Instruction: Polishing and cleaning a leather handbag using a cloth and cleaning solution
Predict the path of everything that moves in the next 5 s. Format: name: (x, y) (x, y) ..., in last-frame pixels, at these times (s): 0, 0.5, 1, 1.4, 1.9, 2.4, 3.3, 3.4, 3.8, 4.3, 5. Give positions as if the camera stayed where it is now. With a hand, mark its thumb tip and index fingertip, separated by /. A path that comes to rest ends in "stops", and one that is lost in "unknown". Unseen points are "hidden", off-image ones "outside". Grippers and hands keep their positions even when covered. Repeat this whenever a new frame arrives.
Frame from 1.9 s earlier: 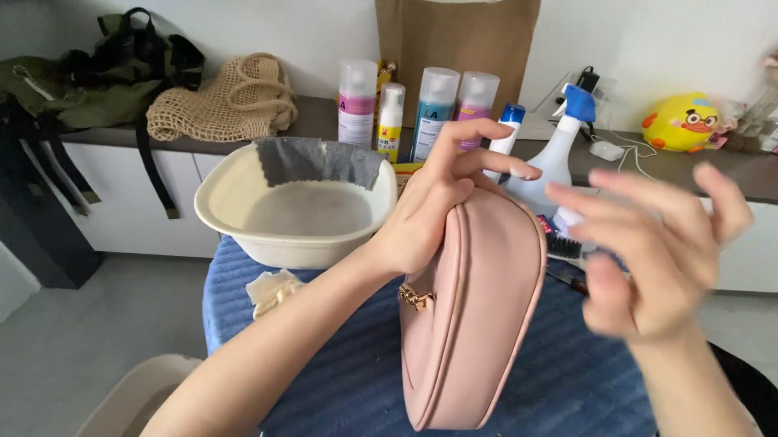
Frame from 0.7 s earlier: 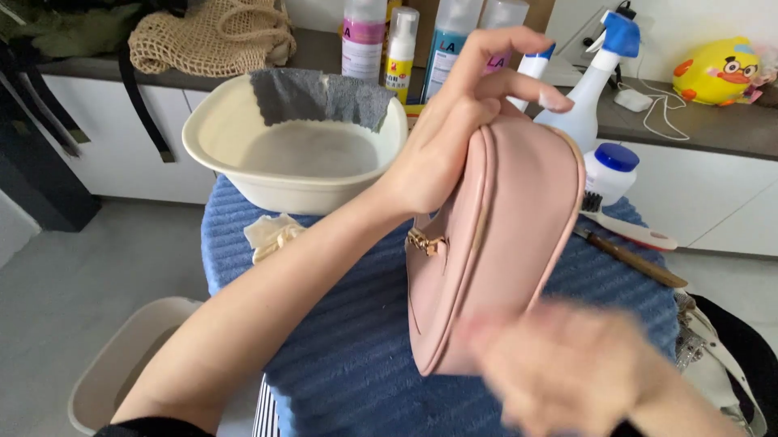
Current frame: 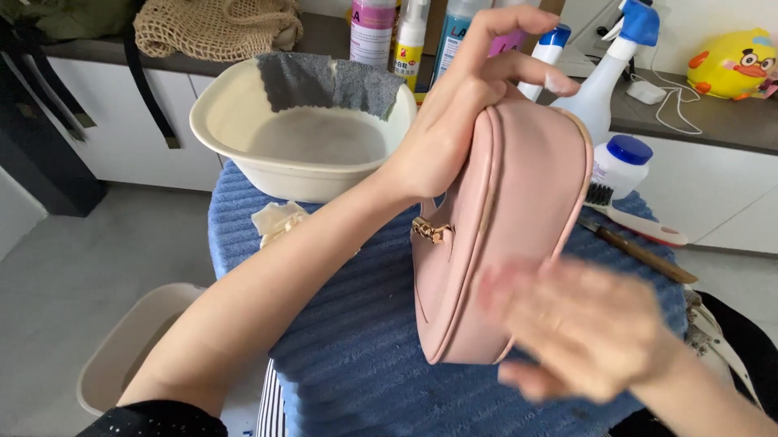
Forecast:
pink leather handbag: (498, 228) (512, 240) (571, 329) (575, 350) (638, 320) (747, 243) (626, 256) (620, 257) (619, 257) (640, 235) (636, 233)
left hand: (499, 86)/(545, 29) (521, 94)/(591, 23) (762, 167)/outside outside (439, 99)/(414, 43) (632, 240)/(587, 143) (600, 103)/(592, 4) (591, 104)/(581, 7) (587, 104)/(577, 8) (597, 92)/(588, 22) (590, 95)/(592, 22)
right hand: (498, 377)/(484, 307) (487, 380)/(486, 321) (631, 349)/(625, 385) (688, 330)/(691, 346) outside/(770, 316) (714, 281)/(771, 246) (774, 170)/(723, 166) (755, 139)/(700, 133) (690, 152)/(667, 135) outside/(736, 183) outside/(678, 202)

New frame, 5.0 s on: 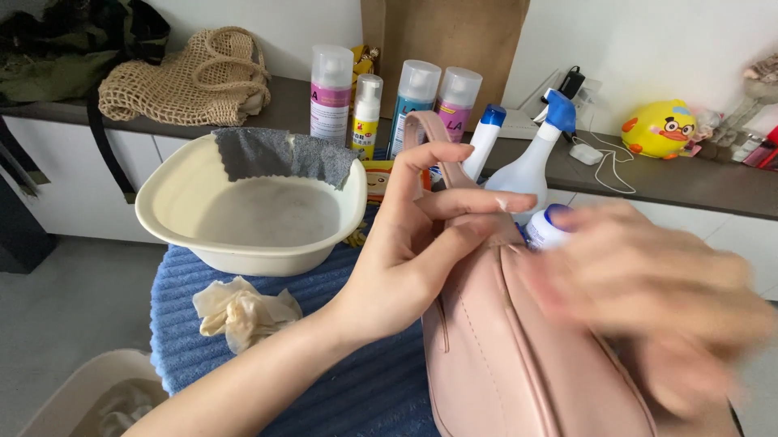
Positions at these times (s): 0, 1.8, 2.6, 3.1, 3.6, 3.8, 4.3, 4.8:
pink leather handbag: (517, 352) (519, 355) (513, 363) (514, 355) (519, 350) (516, 345) (497, 332) (498, 317)
left hand: (477, 218)/(469, 163) (461, 209)/(454, 162) (458, 205)/(459, 169) (513, 290)/(509, 185) (505, 278)/(509, 181) (499, 264)/(504, 181) (477, 236)/(484, 173) (468, 221)/(475, 167)
right hand: (727, 393)/(556, 317) (678, 402)/(502, 306) (629, 411)/(487, 319) (614, 320)/(615, 283) (620, 321)/(551, 254) (757, 368)/(623, 293) outside/(520, 349) outside/(488, 353)

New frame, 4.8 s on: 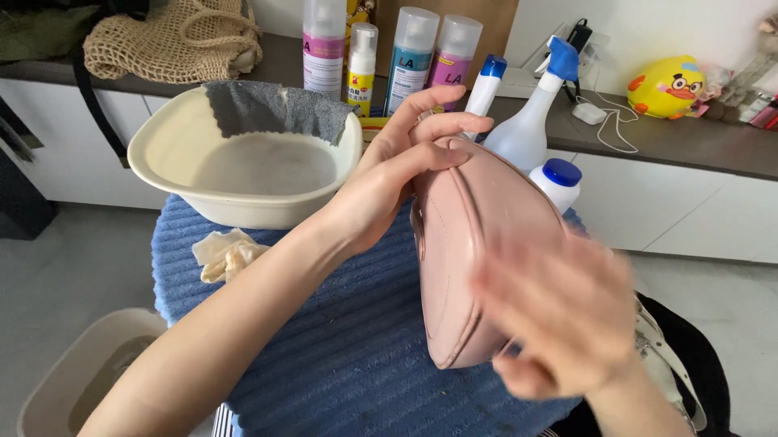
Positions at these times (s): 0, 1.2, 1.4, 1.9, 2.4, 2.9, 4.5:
pink leather handbag: (484, 249) (479, 249) (482, 251) (474, 250) (475, 238) (477, 252) (469, 257)
left hand: (455, 154)/(464, 100) (440, 145)/(445, 102) (443, 145)/(450, 101) (447, 145)/(452, 100) (434, 137)/(436, 90) (434, 143)/(432, 81) (471, 373)/(517, 267)
right hand: (500, 362)/(472, 280) (405, 377)/(469, 291) (423, 426)/(443, 352) (451, 288)/(505, 190) (451, 366)/(475, 291) (489, 265)/(496, 175) (480, 337)/(437, 193)

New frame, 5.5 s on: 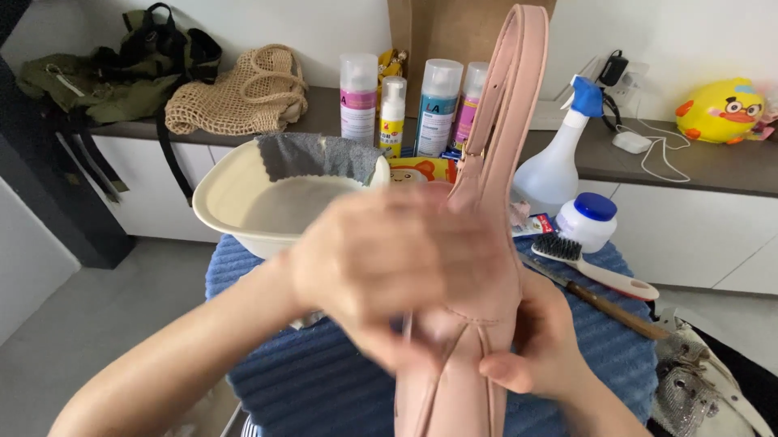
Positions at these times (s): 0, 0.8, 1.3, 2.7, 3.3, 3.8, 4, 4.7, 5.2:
pink leather handbag: (464, 322) (461, 316) (439, 319) (434, 329) (422, 341) (441, 336) (449, 341) (467, 300) (463, 300)
left hand: (428, 386)/(484, 301) (449, 305)/(483, 231) (470, 252)/(481, 233) (461, 214)/(468, 265) (442, 295)/(465, 284) (431, 327)/(411, 331) (453, 314)/(455, 311) (478, 300)/(463, 275) (465, 282)/(439, 291)
right hand: (486, 372)/(475, 297) (494, 300)/(483, 253) (494, 251)/(497, 284) (506, 204)/(548, 255) (503, 221)/(509, 228) (502, 225)/(515, 249) (517, 221)/(515, 220) (519, 220)/(536, 233) (526, 212)/(556, 225)

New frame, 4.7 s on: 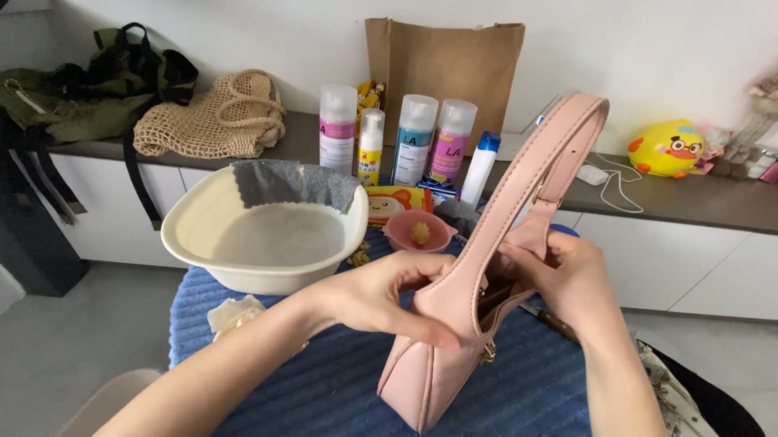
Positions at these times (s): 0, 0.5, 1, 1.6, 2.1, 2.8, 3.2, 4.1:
pink leather handbag: (452, 334) (448, 334) (443, 332) (436, 341) (430, 345) (432, 347) (446, 343) (452, 345)
left hand: (467, 340)/(452, 313) (452, 319)/(426, 327) (453, 283)/(402, 302) (457, 335)/(455, 321) (457, 334)/(458, 322) (467, 357)/(451, 352) (470, 358)/(439, 346) (515, 314)/(500, 314)
right hand: (501, 251)/(517, 264) (507, 243)/(536, 257) (514, 240)/(518, 226) (468, 310)/(507, 247) (539, 248)/(538, 251) (495, 287)/(461, 240) (527, 198)/(505, 173) (531, 262)/(527, 232)

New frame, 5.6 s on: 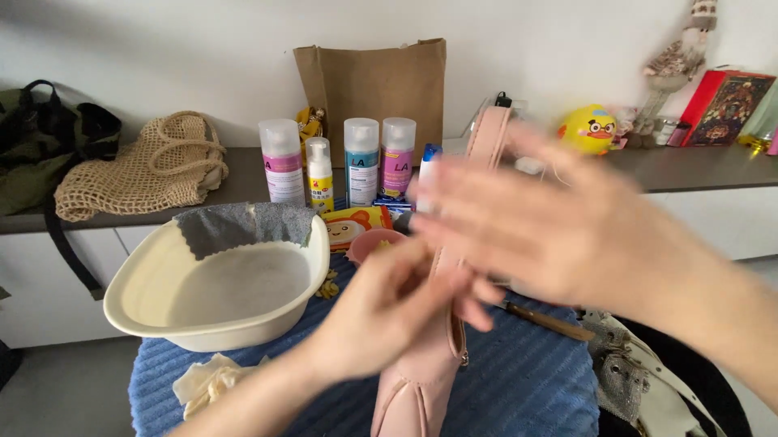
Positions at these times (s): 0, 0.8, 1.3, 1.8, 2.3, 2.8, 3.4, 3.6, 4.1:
pink leather handbag: (423, 364) (432, 369) (427, 372) (423, 356) (407, 334) (424, 331) (429, 341) (437, 344) (435, 338)
left hand: (465, 276)/(478, 286) (453, 269)/(464, 317) (436, 306)/(459, 349) (448, 354)/(421, 334) (376, 260)/(362, 305) (362, 229)/(364, 250) (403, 291)/(393, 253) (402, 294)/(394, 256) (377, 275)/(390, 252)
right hand: (482, 237)/(427, 207) (495, 141)/(475, 139) (478, 212)/(472, 168) (470, 237)/(479, 260) (464, 244)/(446, 262) (472, 266)/(475, 263) (449, 408)/(442, 310) outside/(462, 349) (382, 393)/(409, 289)

